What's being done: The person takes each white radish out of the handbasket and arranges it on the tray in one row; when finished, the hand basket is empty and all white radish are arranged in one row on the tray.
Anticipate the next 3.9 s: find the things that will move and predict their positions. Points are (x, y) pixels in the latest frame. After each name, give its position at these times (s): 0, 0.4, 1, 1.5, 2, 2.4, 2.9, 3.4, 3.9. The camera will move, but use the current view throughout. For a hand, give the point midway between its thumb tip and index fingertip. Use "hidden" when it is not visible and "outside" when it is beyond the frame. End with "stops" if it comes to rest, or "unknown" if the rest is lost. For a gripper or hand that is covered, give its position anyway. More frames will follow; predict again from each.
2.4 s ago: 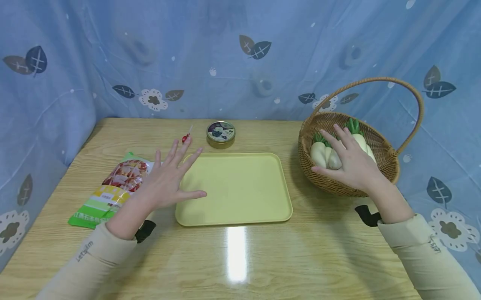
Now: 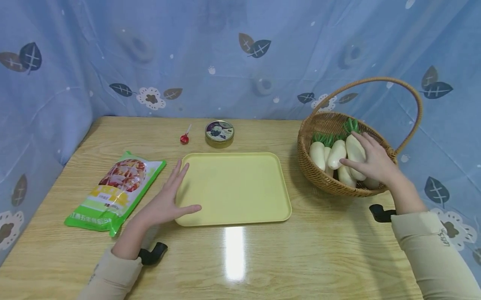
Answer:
white radish with green leaves: (356, 155) (356, 155) (355, 156) (357, 155) (357, 151) (356, 149) (351, 152) (342, 157) (335, 163)
left hand: (194, 185) (195, 194) stops
right hand: (351, 145) (353, 144) (351, 149) (354, 147) (356, 143) (356, 141) (351, 143) (344, 148) (334, 155)

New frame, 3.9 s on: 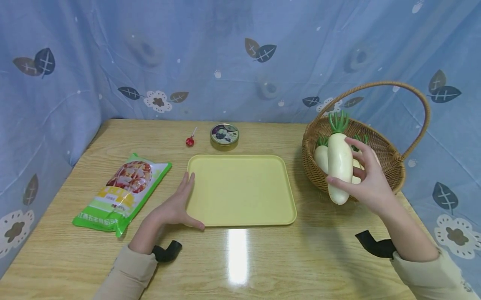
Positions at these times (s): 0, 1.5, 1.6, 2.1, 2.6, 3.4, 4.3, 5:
white radish with green leaves: (340, 166) (286, 175) (283, 176) (272, 179) (263, 183) (246, 188) (228, 192) (215, 194)
right hand: (339, 158) (284, 170) (281, 170) (270, 174) (260, 179) (243, 184) (223, 187) (210, 190)

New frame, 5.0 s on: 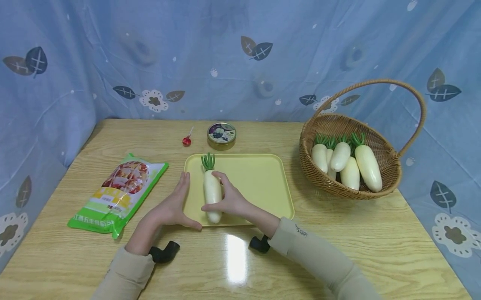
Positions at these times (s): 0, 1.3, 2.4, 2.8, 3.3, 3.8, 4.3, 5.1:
white radish with green leaves: (213, 194) (196, 193) stops
right hand: (207, 190) (190, 187) (196, 190) (204, 186) (230, 181) (252, 180) (276, 175) (319, 162)

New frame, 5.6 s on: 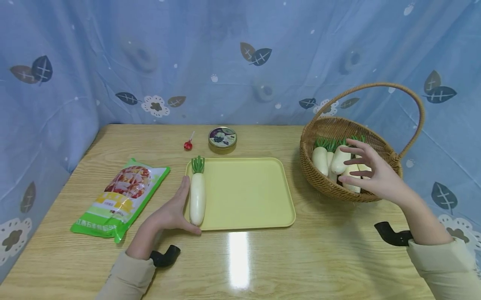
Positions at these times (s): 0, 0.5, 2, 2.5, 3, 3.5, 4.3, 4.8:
right hand: (347, 159) (365, 153) (365, 155) (365, 157) (367, 154) (371, 151) (376, 146) (370, 147)

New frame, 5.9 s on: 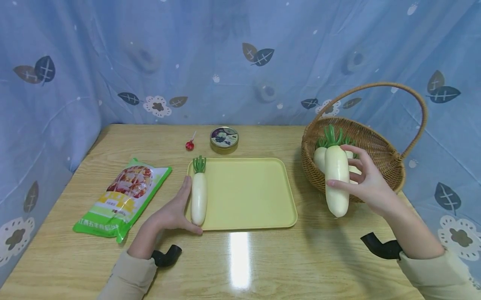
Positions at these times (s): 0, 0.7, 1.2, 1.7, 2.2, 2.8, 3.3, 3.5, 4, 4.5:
white radish with green leaves: (337, 178) (309, 185) (293, 187) (282, 187) (268, 190) (251, 193) (241, 193) (238, 193) (229, 196) (221, 198)
right hand: (337, 164) (307, 170) (291, 174) (280, 175) (265, 177) (248, 181) (238, 182) (234, 182) (225, 185) (216, 187)

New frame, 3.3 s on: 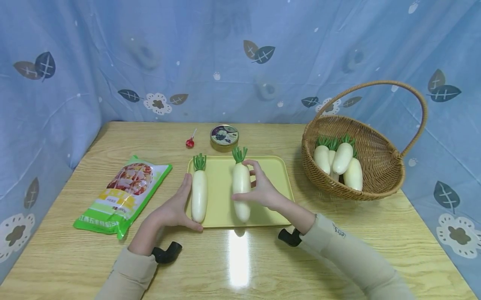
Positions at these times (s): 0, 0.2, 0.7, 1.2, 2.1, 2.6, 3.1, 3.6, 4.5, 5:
white radish with green leaves: (241, 191) (238, 191) (229, 193) (221, 195) (216, 196) stops
right hand: (238, 179) (234, 180) (225, 183) (216, 185) (208, 189) (210, 190) (214, 188) (222, 184) (247, 175) (266, 165)

